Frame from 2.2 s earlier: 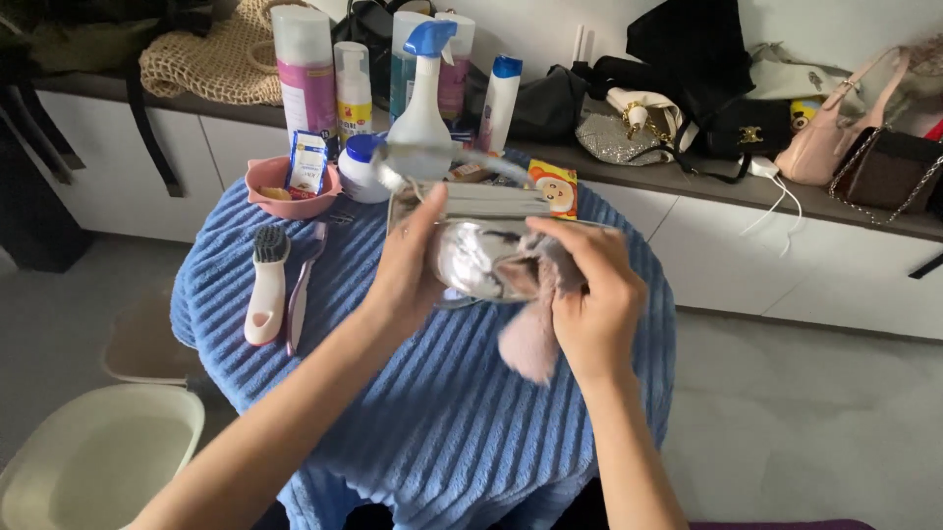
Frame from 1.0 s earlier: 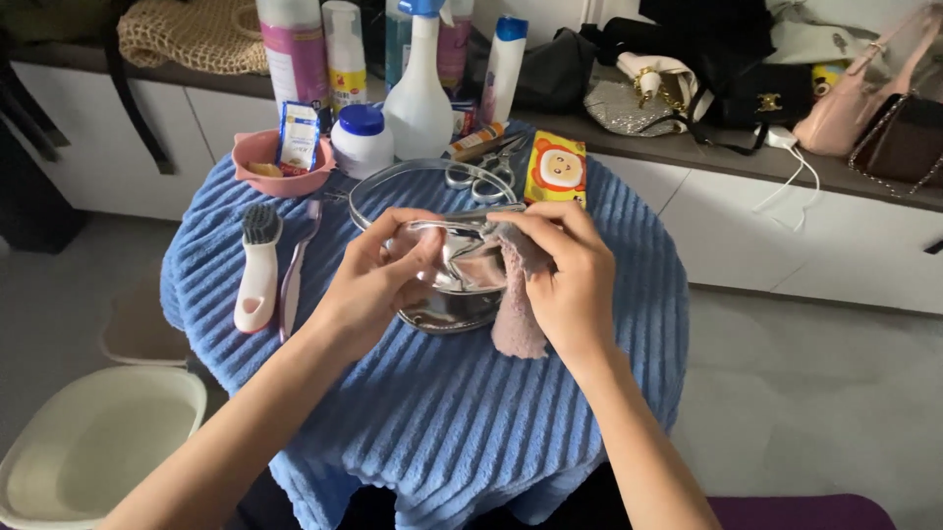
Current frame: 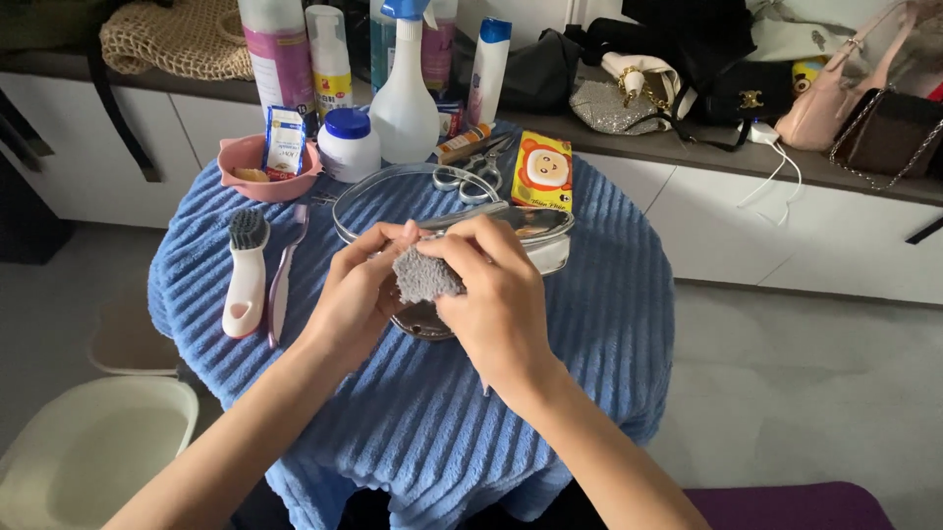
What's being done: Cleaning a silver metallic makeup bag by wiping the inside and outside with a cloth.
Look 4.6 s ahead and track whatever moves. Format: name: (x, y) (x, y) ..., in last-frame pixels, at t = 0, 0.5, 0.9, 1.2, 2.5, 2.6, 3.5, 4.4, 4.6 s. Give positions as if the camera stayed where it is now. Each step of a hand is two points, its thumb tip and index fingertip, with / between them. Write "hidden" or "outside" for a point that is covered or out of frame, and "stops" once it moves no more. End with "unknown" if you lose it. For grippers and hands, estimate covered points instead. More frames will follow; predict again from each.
silver metallic makeup bag: (479, 258) (459, 269) (441, 259) (453, 253) (449, 240) (445, 238) (439, 231) (443, 233) (451, 219)
pink and grey cleaning cloth: (429, 277) (500, 305) (503, 299) (474, 295) (493, 257) (491, 258) (470, 247) (496, 257) (432, 241)
left hand: (413, 226)/(425, 246) (404, 205)/(414, 226) (471, 281)/(414, 219) (441, 264)/(427, 225) (425, 187)/(428, 187) (430, 184)/(430, 188) (411, 174)/(419, 191) (400, 178)/(421, 194) (409, 177)/(431, 190)
right hand: (447, 279)/(417, 249) (514, 277)/(476, 244) (526, 271)/(493, 232) (498, 286)/(453, 270) (514, 222)/(487, 212) (515, 220)/(485, 215) (480, 203)/(453, 203) (498, 219)/(480, 214) (426, 214)/(406, 218)

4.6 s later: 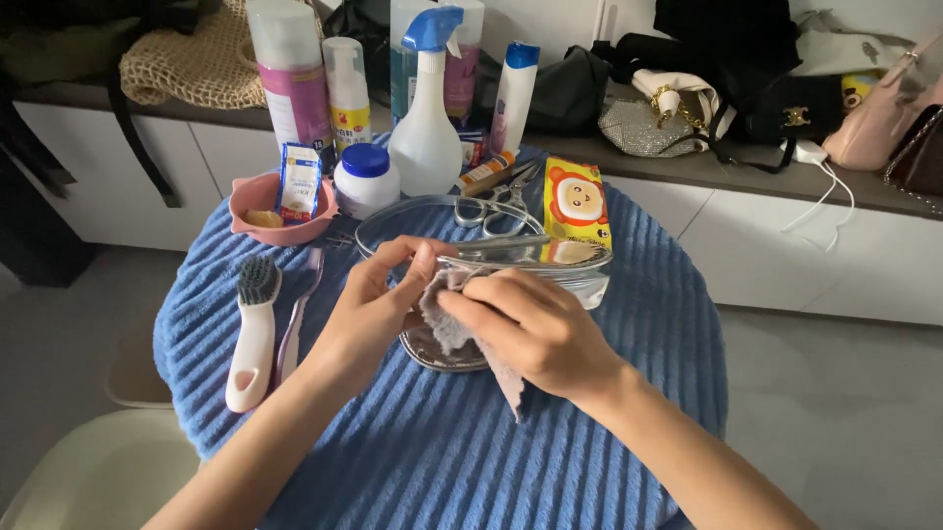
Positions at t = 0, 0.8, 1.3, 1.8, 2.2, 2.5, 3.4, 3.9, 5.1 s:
silver metallic makeup bag: (486, 287) (491, 287) (480, 295) (478, 300) (490, 298) (485, 308) (495, 303) (489, 306) (479, 306)
pink and grey cleaning cloth: (469, 327) (495, 332) (471, 347) (469, 346) (503, 356) (527, 364) (465, 327) (450, 315) (500, 322)
left hand: (438, 243)/(461, 253) (451, 272)/(449, 253) (436, 285)/(445, 278) (443, 271)/(448, 263) (446, 271)/(447, 272) (448, 270)/(448, 271) (442, 273)/(444, 268) (419, 255)/(436, 269) (407, 251)/(439, 249)
right hand: (462, 296)/(437, 297) (495, 298)/(471, 301) (469, 331)/(443, 304) (468, 313)/(445, 303) (493, 319)/(471, 311) (542, 317)/(511, 308) (462, 321)/(440, 300) (436, 341)/(421, 294) (478, 318)/(477, 276)

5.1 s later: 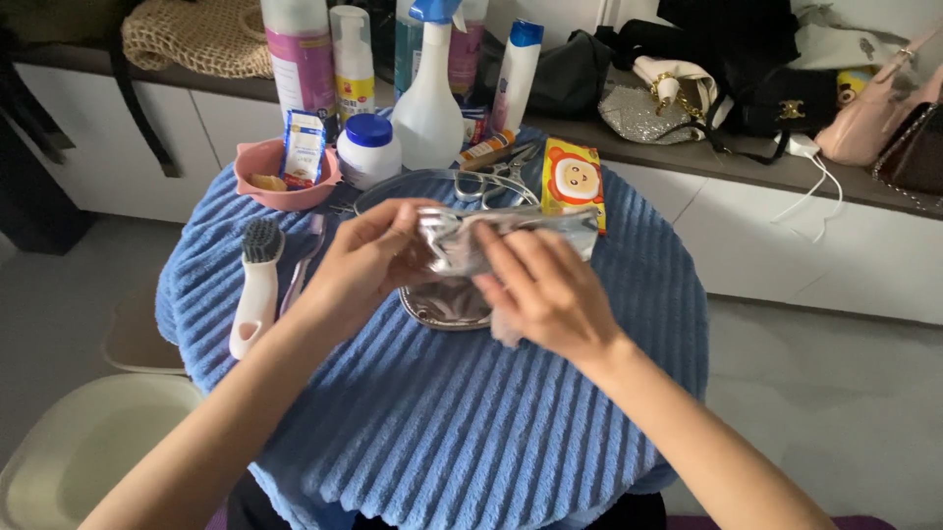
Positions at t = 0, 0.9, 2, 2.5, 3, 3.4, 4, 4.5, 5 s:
pink and grey cleaning cloth: (498, 272) (471, 263) (482, 302) (449, 271) (474, 294) (505, 289) (487, 298) (477, 299) (496, 287)
left hand: (412, 200)/(443, 202) (432, 271)/(449, 183) (414, 255)/(429, 189) (416, 253)/(429, 189) (439, 238)/(445, 201) (455, 245)/(450, 219) (451, 237)/(447, 231) (445, 229)/(443, 233) (450, 245)/(444, 243)
right hand: (478, 268)/(479, 228) (462, 278)/(457, 250) (475, 313)/(461, 297) (446, 278)/(434, 251) (479, 282)/(451, 268) (524, 259)/(503, 265) (501, 295)/(491, 300) (490, 282)/(464, 292) (503, 266)/(497, 259)

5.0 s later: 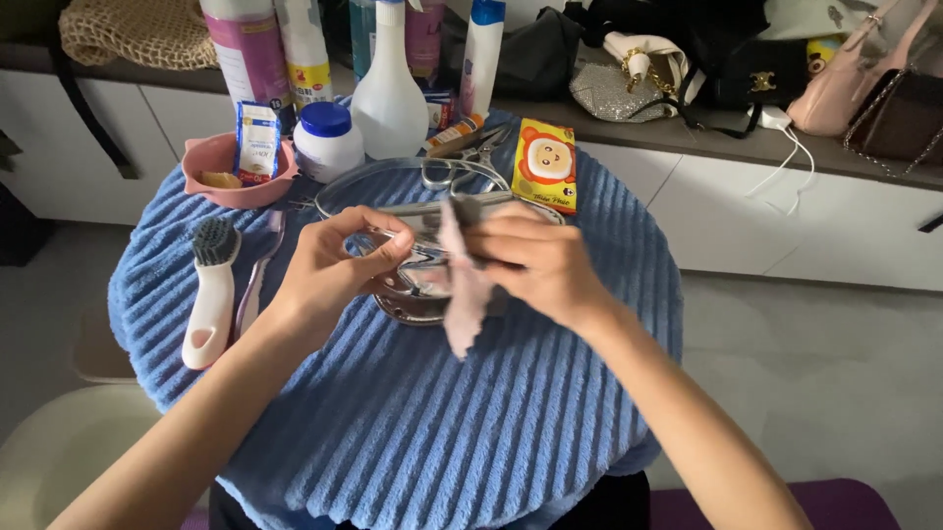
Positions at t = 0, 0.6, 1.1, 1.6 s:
pink and grey cleaning cloth: (464, 280) (429, 263) (536, 250) (433, 270)
left hand: (413, 238)/(408, 236) (404, 233)/(406, 235) (399, 217)/(404, 223) (396, 215)/(401, 218)
right hand: (471, 258)/(463, 251) (417, 256)/(415, 241) (534, 236)/(541, 224) (452, 282)/(406, 275)

